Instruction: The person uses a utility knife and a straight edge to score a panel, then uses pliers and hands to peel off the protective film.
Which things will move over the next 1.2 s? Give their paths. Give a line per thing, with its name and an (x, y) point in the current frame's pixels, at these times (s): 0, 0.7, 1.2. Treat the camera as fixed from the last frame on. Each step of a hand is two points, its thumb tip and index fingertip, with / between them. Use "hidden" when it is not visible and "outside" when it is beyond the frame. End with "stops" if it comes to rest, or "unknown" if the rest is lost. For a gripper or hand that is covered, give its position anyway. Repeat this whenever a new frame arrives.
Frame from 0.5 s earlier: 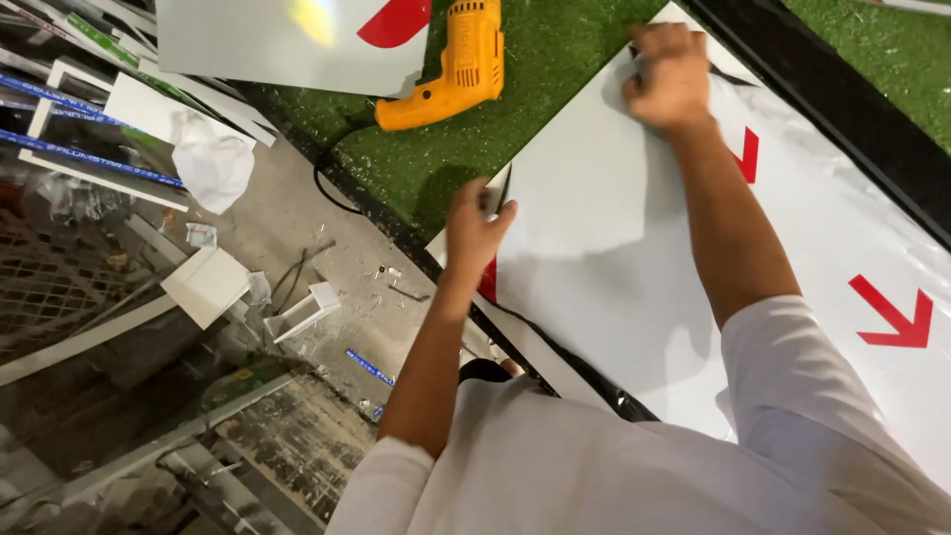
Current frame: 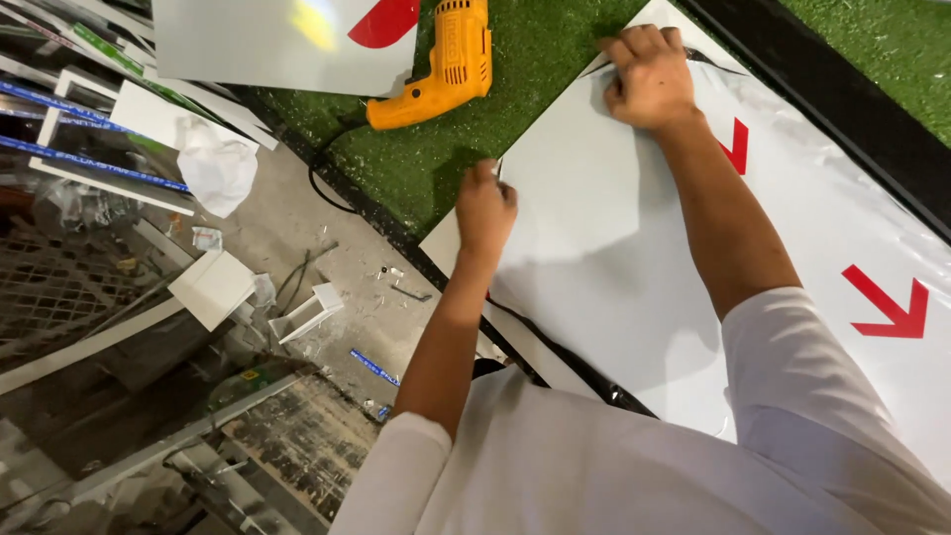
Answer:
white sheet with red arrows: (750, 312) (756, 316) (728, 312)
left hand: (504, 188)/(494, 168) (524, 170)/(530, 160) (500, 151)/(485, 138)
right hand: (616, 85)/(601, 41) (605, 105)/(617, 98) (848, 309)/(891, 305)

